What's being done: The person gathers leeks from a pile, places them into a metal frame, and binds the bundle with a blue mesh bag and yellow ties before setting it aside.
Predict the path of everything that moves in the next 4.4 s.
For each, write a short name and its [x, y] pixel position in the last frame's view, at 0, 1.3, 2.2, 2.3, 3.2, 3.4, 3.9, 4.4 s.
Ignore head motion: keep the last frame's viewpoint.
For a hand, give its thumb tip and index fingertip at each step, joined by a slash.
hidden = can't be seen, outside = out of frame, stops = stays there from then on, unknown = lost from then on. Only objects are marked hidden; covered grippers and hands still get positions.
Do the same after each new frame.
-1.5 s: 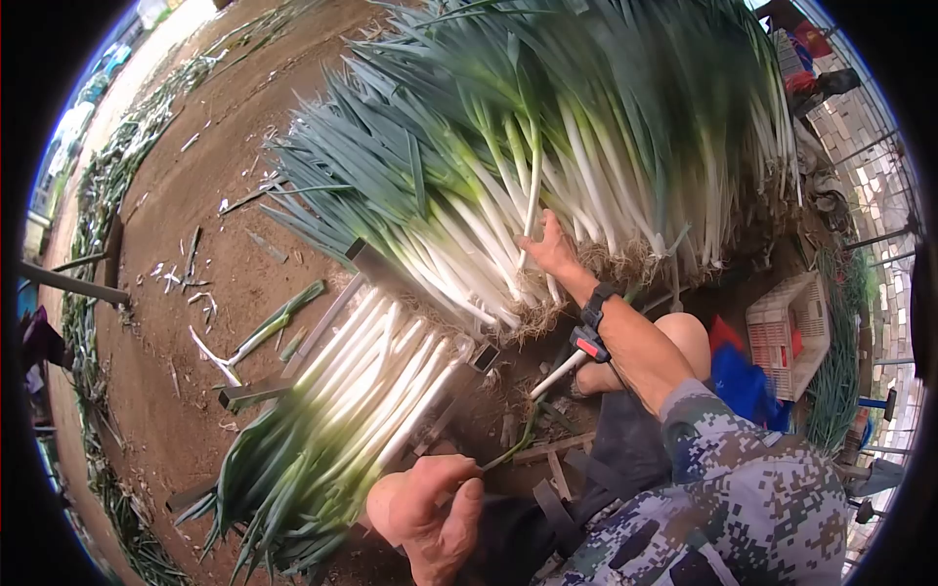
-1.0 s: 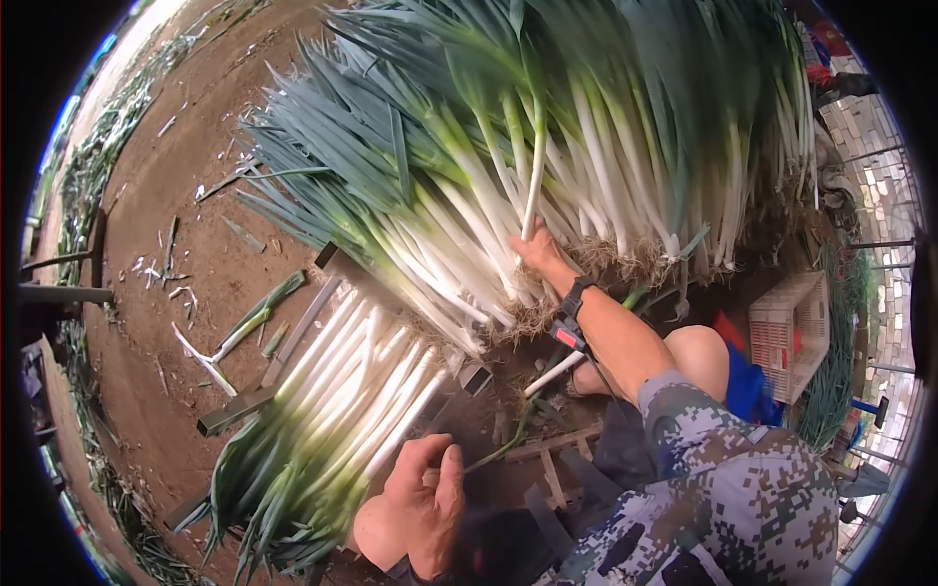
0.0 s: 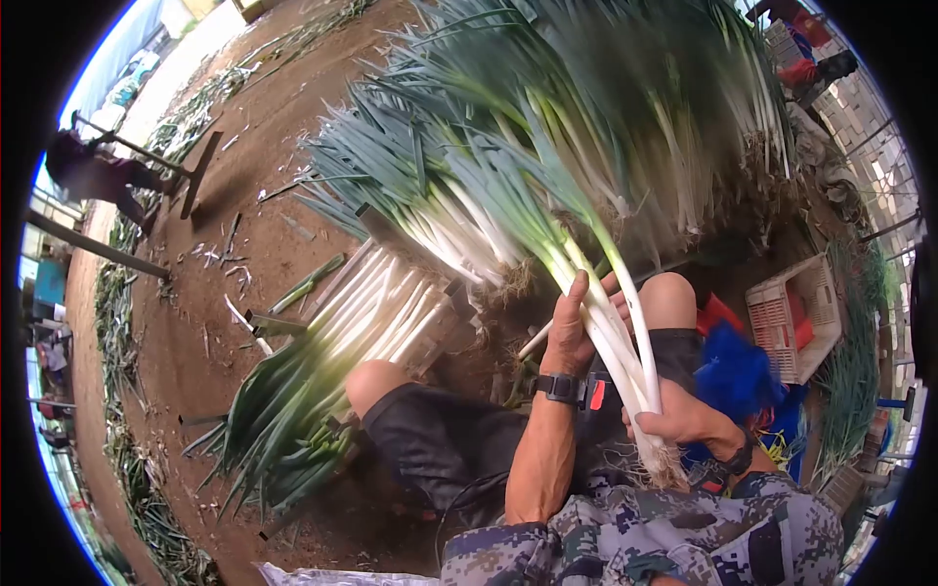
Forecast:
bunch of leeks: [569, 264] [334, 375] [370, 384] [374, 391] [348, 380] [360, 379] [356, 375] [348, 376]
left hand: [576, 271]/[617, 274] [303, 424]/[285, 414] [339, 425]/[329, 412] [345, 431]/[333, 415] [303, 387]/[291, 378] [328, 394]/[315, 387] [332, 394]/[318, 387] [273, 401]/[255, 398]
right hand: [641, 420]/[625, 392] [374, 323]/[361, 304] [379, 373]/[376, 361] [388, 374]/[388, 362] [376, 341]/[366, 323] [385, 334]/[383, 317] [370, 320]/[361, 302] [383, 299]/[379, 298]

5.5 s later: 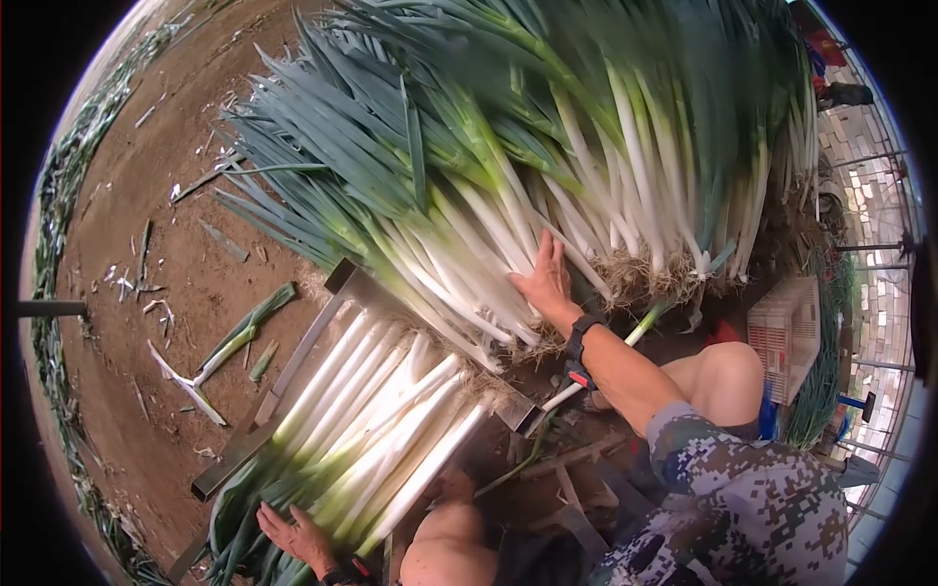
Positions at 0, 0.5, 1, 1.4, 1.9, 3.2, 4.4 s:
bunch of leeks: [487, 176] [492, 166] [486, 179] [488, 199] [603, 315] outside [269, 554]
left hand: [290, 507]/[261, 503] [292, 508]/[261, 502] [291, 505]/[260, 500] [295, 505]/[260, 499] outside outside outside
right hand: [511, 274]/[544, 230] [556, 252]/[567, 224] [543, 273]/[563, 241] [534, 294]/[551, 262] [664, 420]/[646, 387] outside [291, 509]/[266, 504]

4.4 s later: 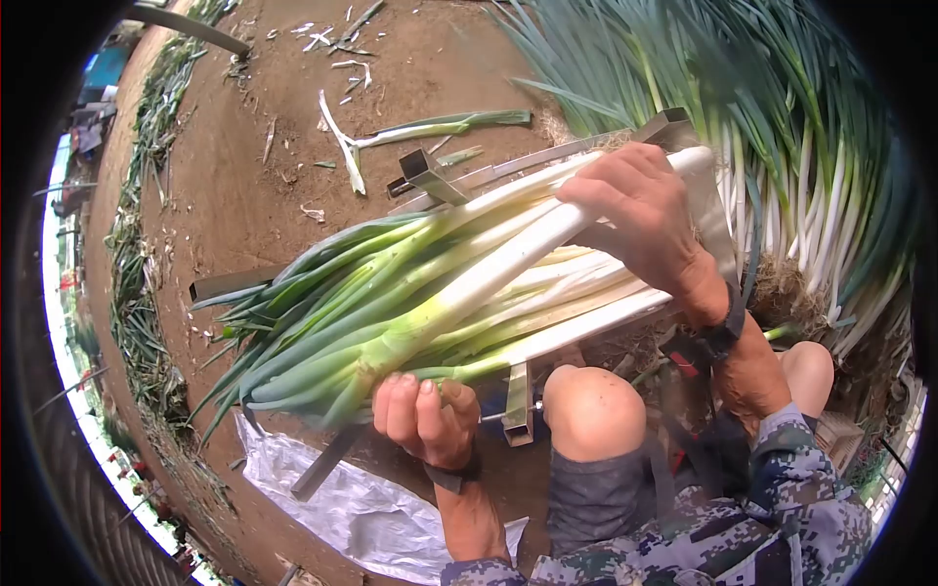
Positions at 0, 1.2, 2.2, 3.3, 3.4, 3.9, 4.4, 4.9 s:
bunch of leeks: [447, 278] [452, 240] [473, 229] [451, 244] [459, 253] [457, 266] stops
long green leek leaf: [359, 384] [378, 140] [351, 134] stops
left hand: [437, 377]/[423, 378] [413, 224]/[390, 209] [427, 222]/[401, 209] [428, 282]/[398, 248] [431, 310]/[412, 276] [473, 395]/[462, 360] [460, 402]/[449, 381] [476, 367]/[465, 355]
right hand: [568, 227]/[570, 193] [563, 193]/[555, 171] [543, 200]/[545, 171] [540, 235]/[538, 209] [560, 238]/[557, 214] [594, 342]/[593, 322] [601, 333]/[607, 318] [595, 308]/[594, 297]

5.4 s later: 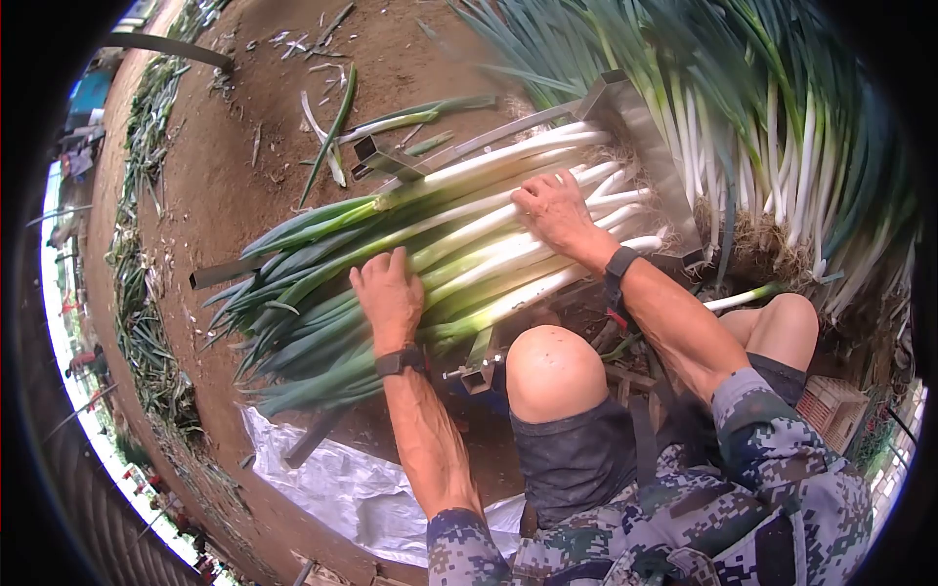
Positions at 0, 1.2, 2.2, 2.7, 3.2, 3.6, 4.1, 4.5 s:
bunch of leeks: [432, 234] [441, 185] [446, 187] [436, 201] [445, 194] [431, 197] hidden hidden
bunch of leeks: hidden hidden hidden [831, 116] [823, 118] [818, 113] [858, 124] hidden
left hand: [413, 277]/[403, 251] [393, 213]/[367, 188] [394, 216]/[369, 197] [385, 217]/[366, 196] [381, 202]/[366, 190] [381, 220]/[363, 198] [382, 217]/[344, 190] [494, 336]/[473, 304]
right hand: [524, 214]/[519, 202] [516, 159]/[506, 130] [545, 157]/[546, 159] [701, 122]/[705, 110] [786, 180]/[818, 174] [789, 177]/[797, 181] [813, 192]/[806, 189] [845, 384]/[835, 352]

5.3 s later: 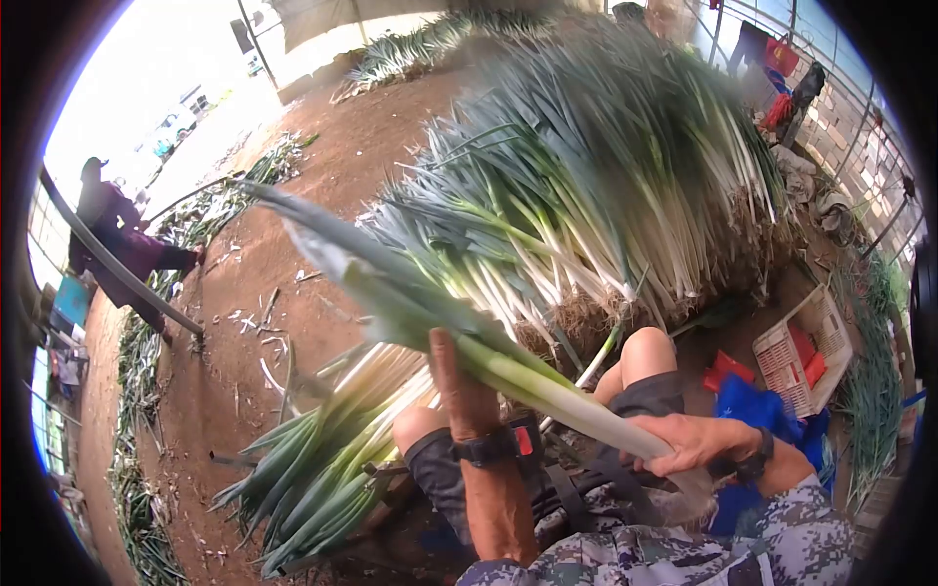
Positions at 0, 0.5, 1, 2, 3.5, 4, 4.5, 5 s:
bunch of leeks: [491, 359] [284, 441] [334, 426] [345, 429] [364, 426] [374, 417] stops
left hand: [431, 335]/[452, 304] [253, 478]/[249, 456] [336, 472]/[351, 474] [357, 477]/[352, 476] [367, 458]/[352, 457] [352, 443]/[337, 437] stops
right hand: [646, 470]/[616, 437] [406, 386]/[398, 375] [402, 370]/[396, 352] [407, 380]/[395, 374] [409, 401]/[408, 387] [399, 396]/[398, 369] [409, 365]/[403, 345] [547, 301]/[549, 293]

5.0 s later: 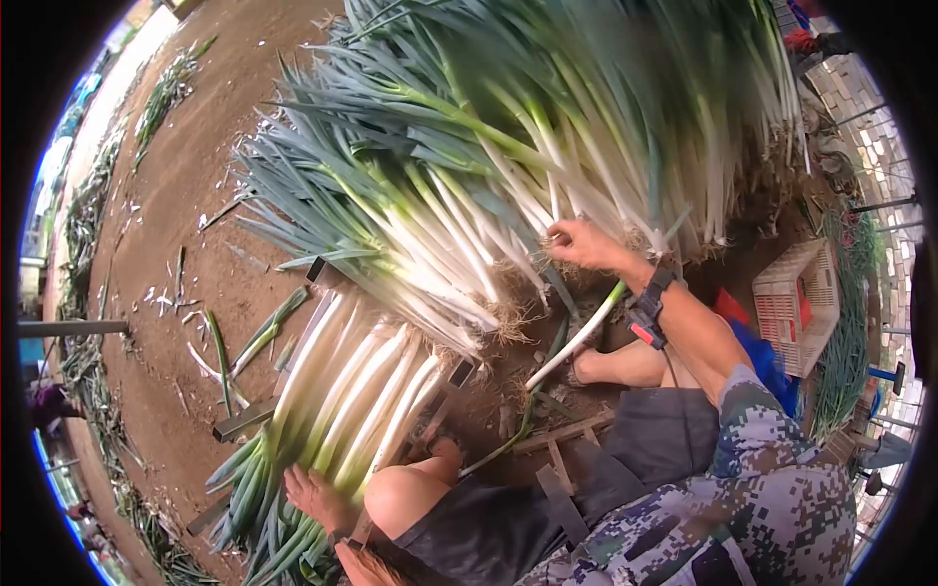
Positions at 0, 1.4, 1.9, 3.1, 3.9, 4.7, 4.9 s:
bunch of leeks: hidden [413, 214] [500, 352] [611, 515] [279, 468] [296, 461] [290, 448]
left hand: [310, 470]/[294, 466] [310, 471]/[293, 463] [258, 506]/[254, 492] [594, 582]/[616, 488] [296, 501]/[313, 483] [317, 499]/[284, 486] [306, 488]/[275, 474]
right hand: [549, 253]/[547, 233] [462, 288]/[464, 258] [620, 444]/[574, 419] [701, 551]/[702, 507] [344, 371]/[314, 359] [319, 411]/[326, 387] [312, 394]/[319, 370]

